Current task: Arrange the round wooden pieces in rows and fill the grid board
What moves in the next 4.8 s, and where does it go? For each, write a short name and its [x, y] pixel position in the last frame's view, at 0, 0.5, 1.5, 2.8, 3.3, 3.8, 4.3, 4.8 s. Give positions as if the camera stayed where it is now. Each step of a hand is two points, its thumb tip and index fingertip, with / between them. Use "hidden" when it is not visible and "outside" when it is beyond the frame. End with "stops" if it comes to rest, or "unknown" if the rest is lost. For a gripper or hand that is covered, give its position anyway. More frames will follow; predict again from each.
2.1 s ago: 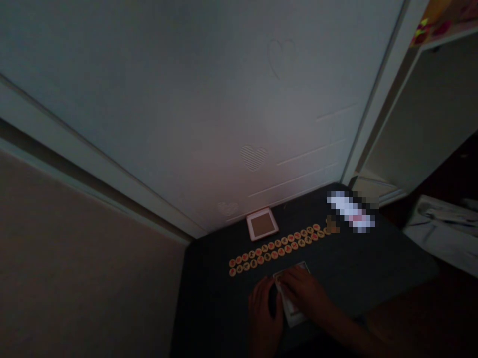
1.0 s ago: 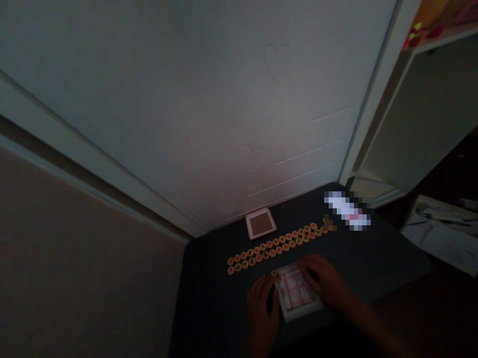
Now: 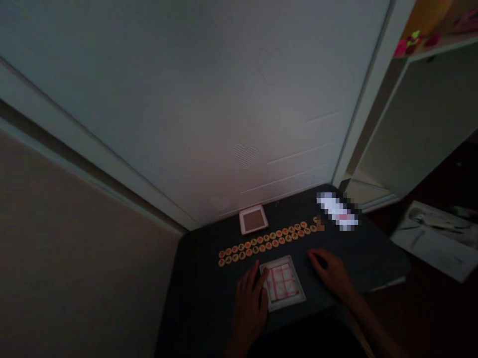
round wooden chess piece: [317, 220] [317, 220] [303, 212] hidden [269, 280] stops
left hand: [261, 292]/[268, 273] [260, 291]/[260, 268] [260, 290]/[261, 269] stops
right hand: [312, 259]/[309, 255] [322, 246]/[316, 241] [302, 210]/[302, 209] [279, 291]/[274, 291] [277, 290]/[270, 288] [275, 286]/[273, 285] stops

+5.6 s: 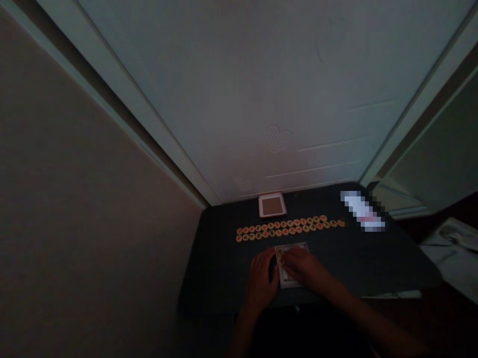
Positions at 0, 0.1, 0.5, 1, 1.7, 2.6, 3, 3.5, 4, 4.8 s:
round wooden chess piece: [272, 234] [272, 234] [272, 234] [272, 234] [272, 234] [272, 232] [272, 236] [267, 247] [267, 257] [267, 261]
left hand: [276, 268]/[278, 252] [276, 268]/[277, 252] [273, 265]/[277, 251] [266, 257]/[269, 246] [247, 227]/[249, 221] [268, 244]/[276, 235] [266, 249]/[276, 240] [261, 261]/[271, 250] [260, 273]/[270, 260] [268, 268]/[267, 256]
right hand: [286, 266]/[283, 265] [288, 266]/[283, 264] [317, 259]/[312, 253] stops

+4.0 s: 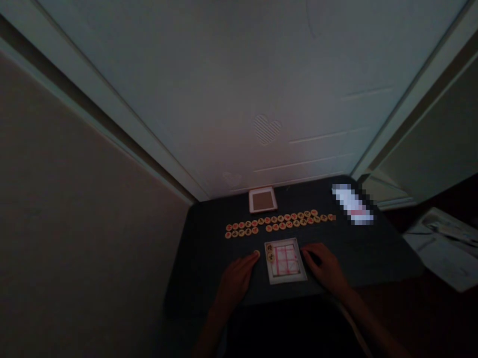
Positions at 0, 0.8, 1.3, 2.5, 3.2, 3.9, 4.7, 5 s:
round wooden chess piece: [257, 254] [256, 258] [257, 255] [264, 247] [285, 256] [281, 250] [274, 261] [274, 267]
left hand: [249, 270]/[260, 257] [258, 266]/[257, 253] [258, 260]/[256, 251] [267, 251]/[264, 242] [287, 267]/[286, 253] [283, 257]/[281, 246] [266, 266]/[267, 255] [268, 275]/[269, 261]
right hand: [306, 255]/[301, 252] [306, 255]/[301, 252] [306, 255]/[301, 252] [307, 253]/[302, 250] [284, 261]/[289, 256] [283, 242]/[286, 250] [277, 260]/[276, 259] [275, 265]/[274, 267]

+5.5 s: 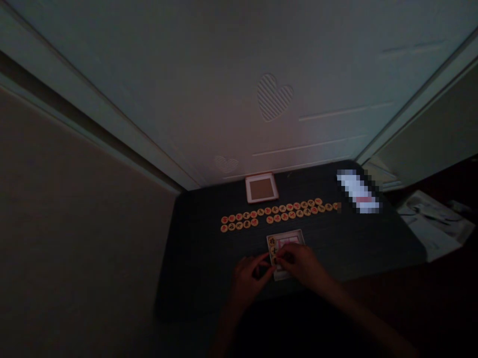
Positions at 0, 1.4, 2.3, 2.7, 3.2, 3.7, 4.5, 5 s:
round wooden chess piece: [321, 209] [321, 209] [321, 209] [321, 209] [321, 209] [321, 209] [327, 223] [327, 223]
left hand: [271, 268]/[270, 254] [268, 265]/[269, 253] [268, 264]/[268, 252] [256, 254]/[256, 245] [250, 249]/[252, 243] stops
right hand: [279, 260]/[276, 261] [283, 261]/[278, 257] [282, 263]/[277, 260] [323, 237]/[319, 234] [325, 239]/[322, 233] [326, 229]/[322, 224] [329, 241]/[324, 231] [327, 229]/[326, 219]

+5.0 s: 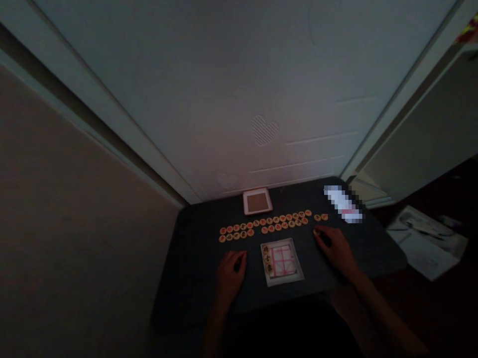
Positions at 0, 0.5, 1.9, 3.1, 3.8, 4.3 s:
round wooden chess piece: [317, 233] [304, 246] [278, 258] stops
left hand: [246, 257]/[248, 254] [249, 256]/[251, 253] [277, 264]/[276, 255] [279, 269]/[281, 259] [279, 261]/[277, 259] [275, 264]/[277, 257]
right hand: [317, 238]/[316, 229] [305, 252]/[303, 242] [280, 267]/[277, 256] [284, 261]/[284, 264] [281, 265]/[277, 262] [281, 266]/[278, 260]

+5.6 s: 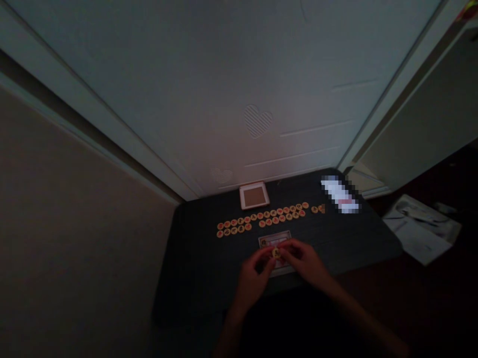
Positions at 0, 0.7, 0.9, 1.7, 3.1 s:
round wooden chess piece: [276, 253] [274, 254] [275, 253] [272, 267] [271, 272]
left hand: [275, 260]/[275, 249] [272, 258]/[272, 252] [274, 260]/[273, 251] [271, 281]/[268, 267] [271, 281]/[268, 268]
right hand: [280, 252]/[277, 251] [279, 259]/[277, 253] [279, 254]/[277, 250] [273, 267]/[272, 268] [276, 268]/[274, 269]

